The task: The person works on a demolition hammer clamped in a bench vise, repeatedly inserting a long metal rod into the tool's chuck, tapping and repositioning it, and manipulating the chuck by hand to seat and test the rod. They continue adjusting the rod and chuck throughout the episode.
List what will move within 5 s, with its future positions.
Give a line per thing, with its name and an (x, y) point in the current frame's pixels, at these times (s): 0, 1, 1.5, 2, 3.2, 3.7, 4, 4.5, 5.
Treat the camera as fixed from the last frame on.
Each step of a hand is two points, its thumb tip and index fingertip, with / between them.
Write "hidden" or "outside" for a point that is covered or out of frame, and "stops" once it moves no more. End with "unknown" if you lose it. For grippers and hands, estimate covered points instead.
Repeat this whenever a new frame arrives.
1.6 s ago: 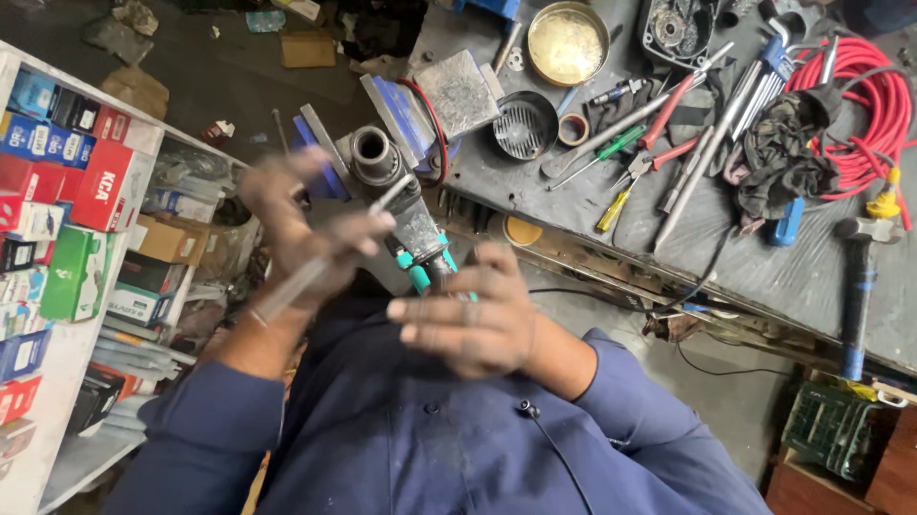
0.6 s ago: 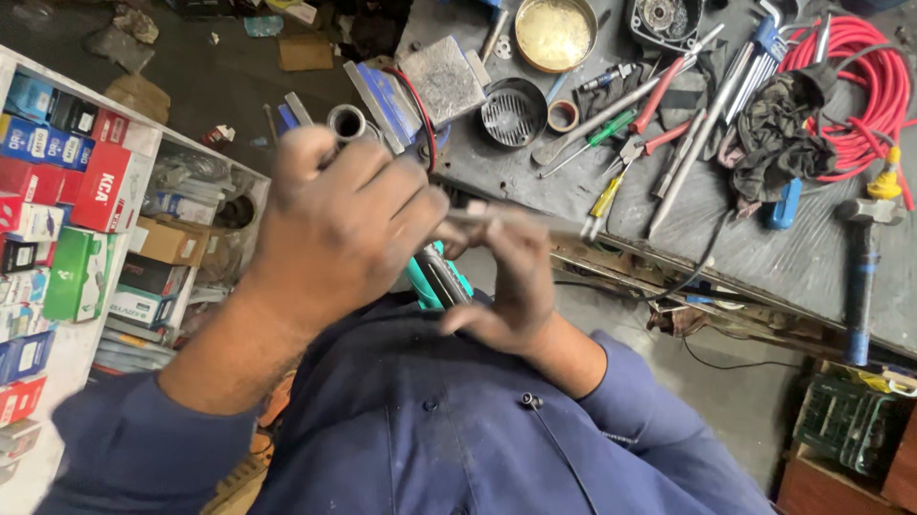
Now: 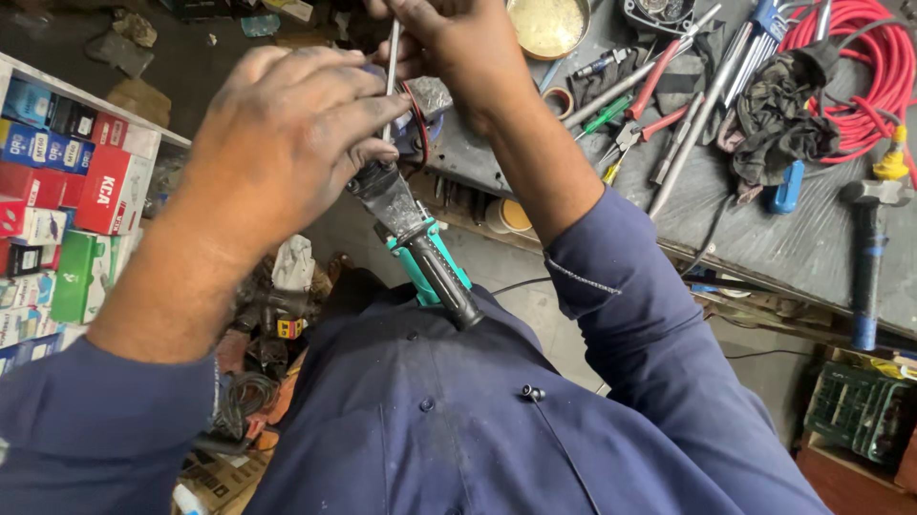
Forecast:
long L-shaped metal hex key: (393, 60) (374, 53) (361, 56) (340, 54) (298, 222) (280, 227) (270, 230) (418, 169) (408, 96)
left hand: (392, 154)/(403, 100) (376, 156)/(371, 124) (379, 149)/(365, 128) (379, 138)/(360, 143) (239, 293)/(241, 271) (235, 281)/(258, 279) (206, 213)/(208, 208) (280, 170)/(289, 146) (329, 157)/(351, 127)
right hand: outside outside/(366, 7) (351, 3)/(341, 14) (316, 12)/(315, 29) (444, 267)/(449, 252) (308, 229)/(299, 234) (265, 224)/(285, 220) (432, 183)/(423, 158) (401, 92)/(424, 87)

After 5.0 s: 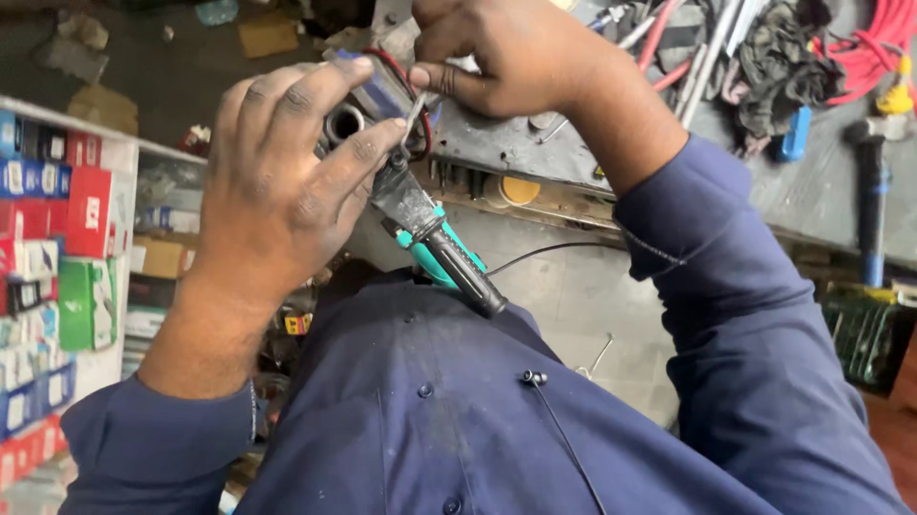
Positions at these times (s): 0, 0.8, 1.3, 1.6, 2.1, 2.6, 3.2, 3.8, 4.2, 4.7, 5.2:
long L-shaped metal hex key: (427, 86) (391, 83) (358, 99) (366, 112) (468, 137) (380, 254) (311, 245) (369, 267) (399, 206) (439, 78) (403, 71)
left hand: (367, 159)/(392, 129) (358, 181)/(384, 153) (365, 168)/(374, 151) (377, 162)/(373, 159) (512, 205)/(537, 148) (416, 320)/(384, 311) (311, 282)/(319, 264) (386, 286)/(372, 270) (276, 252)/(238, 226) (335, 197)/(368, 144) (336, 177)/(381, 141)
right hand: (420, 83)/(441, 75) (386, 82)/(404, 74) (350, 96)/(363, 83) (350, 96)/(356, 80) (553, 127)/(552, 109) (653, 168)/(683, 154) (473, 227)/(465, 204) (396, 246)/(364, 240) (405, 231)/(384, 222) (464, 67)/(441, 73) (430, 59)/(403, 70)

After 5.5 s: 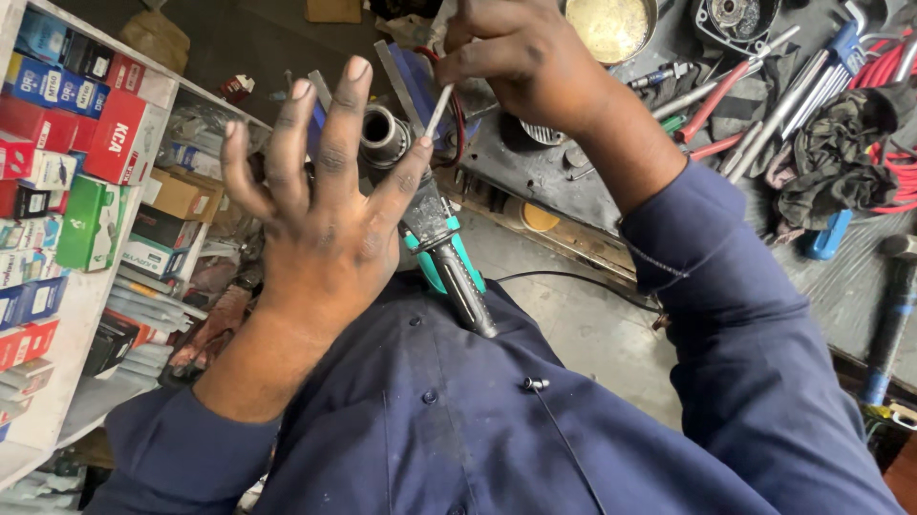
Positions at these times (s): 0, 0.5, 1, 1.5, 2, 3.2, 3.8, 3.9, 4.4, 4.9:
long L-shaped metal hex key: (450, 83) (433, 172) (415, 261) (339, 240) (340, 242) (529, 133) (475, 83) (463, 76) (435, 71) (410, 75)
left hand: (389, 177)/(424, 145) (471, 194)/(491, 165) (437, 302)/(410, 282) (342, 259)/(352, 236) (345, 245)/(356, 233) (389, 192)/(378, 109) (445, 162)/(409, 122) (450, 171)/(416, 128) (446, 158)/(412, 139) (451, 143)/(416, 128)
right hand: (485, 69)/(453, 83) (517, 148)/(505, 104) (622, 241)/(664, 184) (506, 247)/(509, 222) (408, 321)/(382, 306) (537, 118)/(581, 135) (472, 38)/(510, 54) (461, 35)/(492, 48) (429, 28)/(433, 46) (396, 33)/(403, 47)

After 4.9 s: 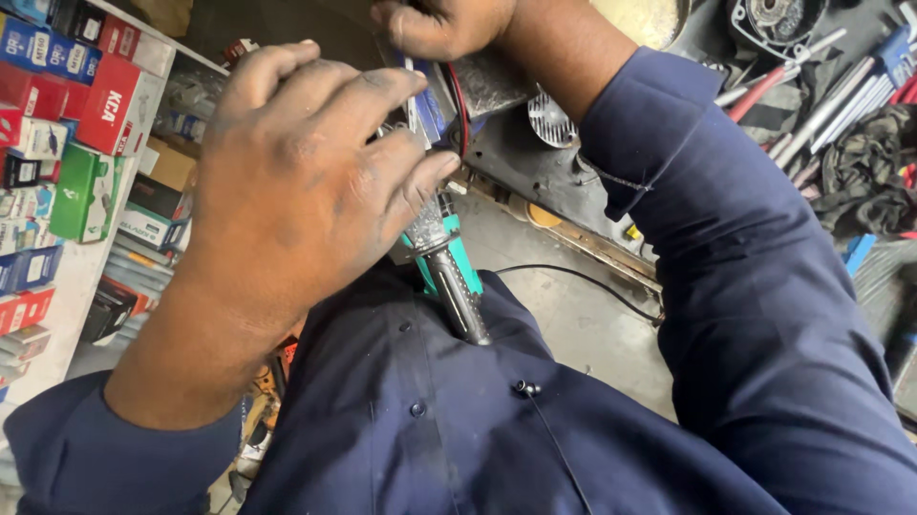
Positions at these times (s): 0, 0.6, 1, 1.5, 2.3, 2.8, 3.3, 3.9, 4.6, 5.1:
long L-shaped metal hex key: (410, 64) (417, 91) (486, 238) (293, 231) (286, 230) (485, 228) (477, 110) (481, 131) (352, 192) (323, 230)
left hand: (441, 162)/(404, 142) (421, 137)/(428, 93) (389, 164)/(431, 140) (334, 181)/(391, 179) (325, 176)/(378, 180) (341, 189)/(404, 164) (368, 193)/(400, 154) (373, 176)/(413, 122) (359, 180)/(400, 125) (375, 170)/(392, 135)
right hand: (397, 18)/(404, 34) (415, 31)/(425, 39) (496, 269)/(521, 282) (243, 267)/(246, 245) (214, 276)/(226, 259) (485, 246)/(485, 214) (470, 129)/(477, 111) (484, 144)/(492, 122) (302, 224)/(286, 215) (292, 251)/(279, 241)

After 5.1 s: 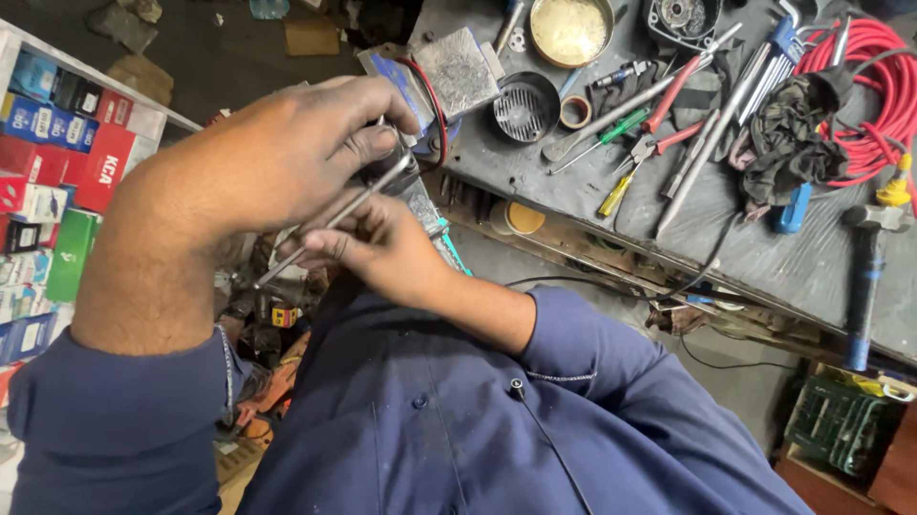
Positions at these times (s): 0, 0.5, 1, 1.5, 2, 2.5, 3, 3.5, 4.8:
long L-shaped metal hex key: (337, 219) (480, 130) (464, 98) (429, 76) (444, 82) (479, 109) (465, 238) (333, 218) (469, 95)
left hand: (383, 147)/(394, 119) (393, 139)/(395, 86) (397, 141)/(404, 62) (392, 145)/(393, 53) (410, 134)/(389, 114) (419, 140)/(390, 120) (424, 120)/(395, 108) (415, 122)/(388, 104) (397, 87)/(411, 77)
right hand: (312, 239)/(298, 234) (504, 152)/(495, 137) (473, 92)/(468, 93) (449, 64)/(434, 69) (475, 67)/(450, 75) (507, 116)/(483, 108) (459, 230)/(460, 256) (325, 221)/(309, 206) (488, 95)/(472, 81)

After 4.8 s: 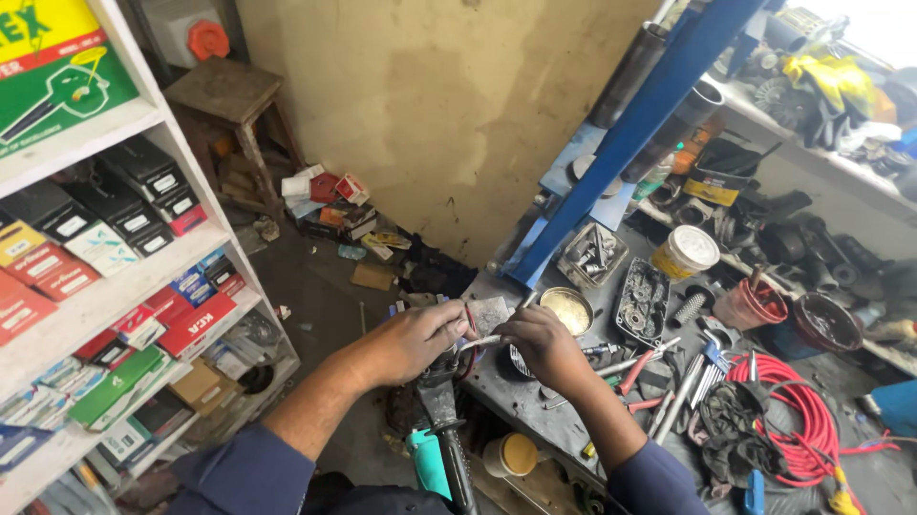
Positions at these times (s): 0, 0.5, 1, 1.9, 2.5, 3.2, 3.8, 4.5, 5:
long L-shaped metal hex key: (494, 339) (487, 377) (500, 349) (488, 342) (468, 312) (484, 345) (495, 348) (366, 382) (378, 389)
left hand: (462, 322)/(468, 319) (464, 326)/(473, 316) (462, 327)/(471, 314) (462, 328)/(472, 314) (465, 336)/(454, 278) (459, 359)/(448, 330) (451, 360)/(443, 350) (411, 351)/(446, 332) (419, 355)/(448, 331)
right hand: (506, 341)/(498, 331) (497, 385)/(493, 380) (506, 364)/(505, 356) (493, 344)/(494, 339) (478, 322)/(469, 321) (495, 352)/(489, 345) (500, 350)/(518, 346) (341, 384)/(345, 374) (352, 397)/(358, 393)

